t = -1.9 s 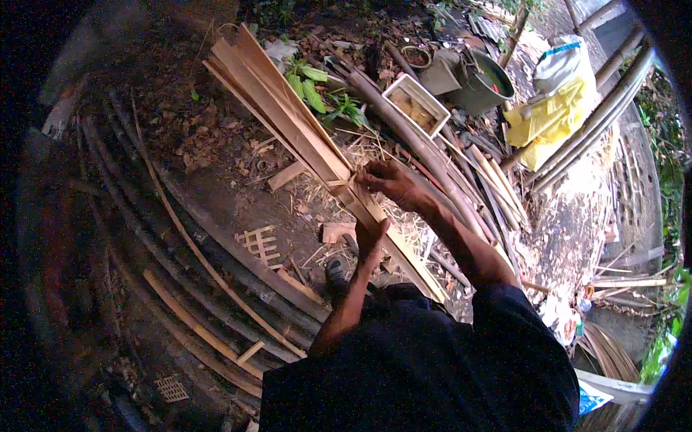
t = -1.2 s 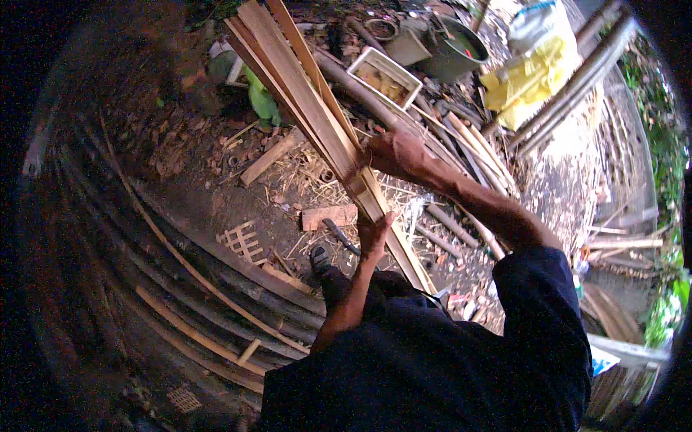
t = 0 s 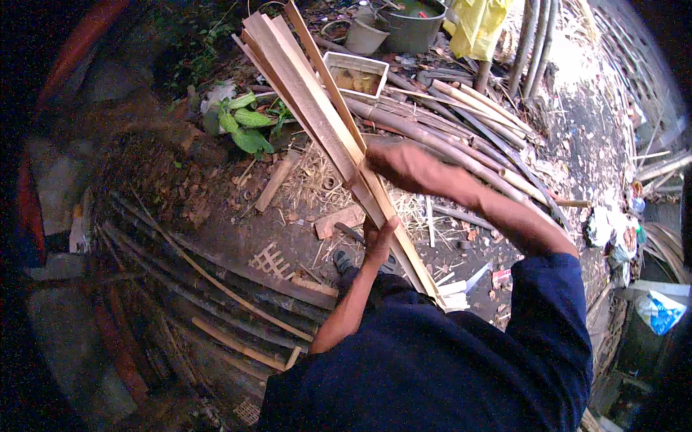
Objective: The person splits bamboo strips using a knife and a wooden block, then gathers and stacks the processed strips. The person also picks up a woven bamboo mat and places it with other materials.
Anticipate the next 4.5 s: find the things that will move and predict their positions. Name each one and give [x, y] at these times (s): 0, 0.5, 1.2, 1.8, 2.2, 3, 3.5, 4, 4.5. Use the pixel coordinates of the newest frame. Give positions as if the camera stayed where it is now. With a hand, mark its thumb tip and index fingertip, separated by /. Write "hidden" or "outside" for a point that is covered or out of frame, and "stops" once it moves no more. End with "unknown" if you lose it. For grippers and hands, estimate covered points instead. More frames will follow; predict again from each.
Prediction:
bundle of long bamboo strips: [355, 173] [351, 184] [301, 229] [332, 203] [365, 220] [405, 221] [423, 215] [425, 210] [421, 217]
left hand: [390, 221]/[383, 210] [384, 223]/[378, 214] [283, 210]/[291, 212] [262, 189]/[272, 190] [317, 192]/[325, 195] [387, 243]/[403, 231] [381, 201]/[393, 191] [383, 201]/[396, 187] [391, 215]/[400, 204]
right hand: [380, 171]/[370, 161] [367, 197]/[362, 179] [492, 232]/[488, 236] [353, 304]/[358, 309] [359, 309]/[358, 312] [449, 237]/[448, 236] [463, 232]/[461, 229] [424, 220]/[422, 221] [430, 222]/[430, 221]

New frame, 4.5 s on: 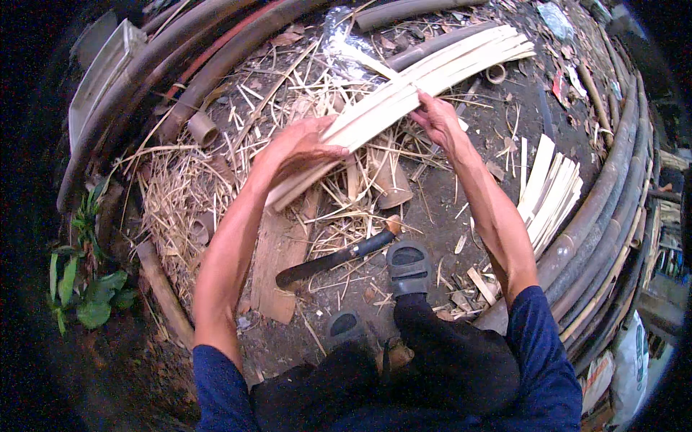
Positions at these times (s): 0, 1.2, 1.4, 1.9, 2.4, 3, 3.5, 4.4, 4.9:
bundle of long bamboo strips: [398, 97] [373, 87] stops
long bamboo strip: hidden [388, 141] [394, 137] [412, 162] [389, 143] [359, 181] [335, 206] [356, 184] [364, 181]
short thin bamboo strip: hidden hidden hidden hidden hidden [475, 149] [263, 253] [273, 244] [278, 251]
left hand: [341, 151]/[334, 116] [310, 195]/[305, 182] [321, 193]/[315, 172] [291, 243]/[284, 233] [253, 270]/[242, 256] [230, 286]/[217, 284] [223, 286]/[220, 280] [222, 283]/[218, 279] [217, 288]/[209, 289]
right hand: [420, 90]/[416, 90] [416, 123]/[410, 128] [425, 122]/[417, 126] [416, 175]/[411, 176] [507, 215]/[520, 204] [480, 208]/[483, 196] [338, 218]/[316, 212] [331, 228]/[333, 224] [335, 206]/[331, 215]

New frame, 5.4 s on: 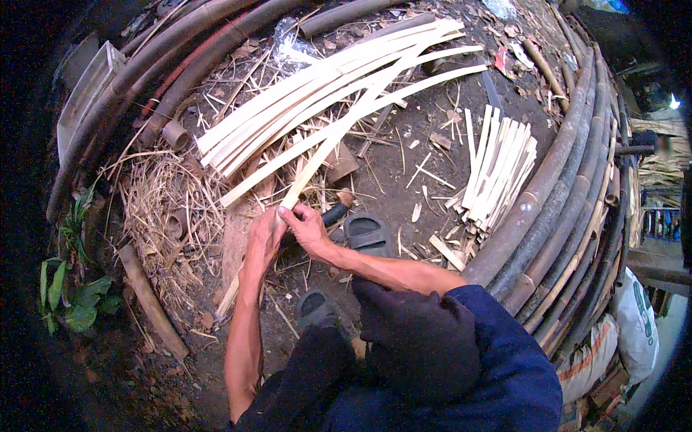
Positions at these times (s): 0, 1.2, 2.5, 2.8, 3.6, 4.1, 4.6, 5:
long bamboo strip: [322, 153] [271, 149] [262, 130] [255, 133] [194, 180] [209, 169] [234, 184] [239, 180]
hand saw: [493, 95] [493, 95] [493, 95] [493, 95] [493, 95] [493, 95] [493, 95] [500, 121]
left hand: [283, 223]/[280, 206] [229, 227]/[223, 216] [209, 222]/[205, 210] [209, 225]/[204, 213] [184, 300]/[177, 292] [186, 293]/[177, 282] [205, 286]/[197, 277] [204, 294]/[195, 287]
right hand: [282, 211]/[283, 218] [350, 209]/[348, 206] [507, 150]/[513, 149] [500, 148]/[508, 151] [507, 158]/[512, 156] [510, 161]/[516, 156] [508, 162]/[515, 163] [500, 158]/[504, 153]

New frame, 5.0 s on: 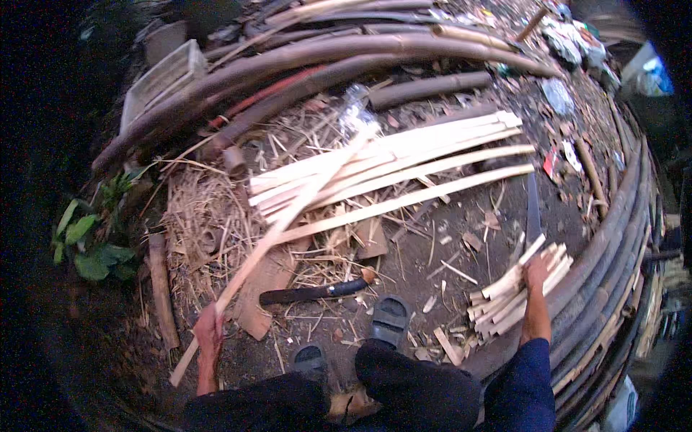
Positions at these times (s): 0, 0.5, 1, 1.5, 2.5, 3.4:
long bamboo strip: [276, 232] [245, 225] [234, 248] [268, 250] [265, 256] [252, 271]
hand saw: [533, 219] [531, 214] [528, 221] [532, 215] [205, 245] [237, 309]
left hand: [216, 318]/[210, 309] [206, 321]/[201, 313] [210, 322]/[203, 313] [232, 309]/[225, 298] [262, 270]/[256, 265] [252, 265]/[252, 270]
right hand: [525, 258]/[530, 253] [527, 268]/[534, 266] [519, 260]/[531, 261] [550, 233]/[543, 233] [436, 347]/[417, 336] [309, 336]/[308, 315]

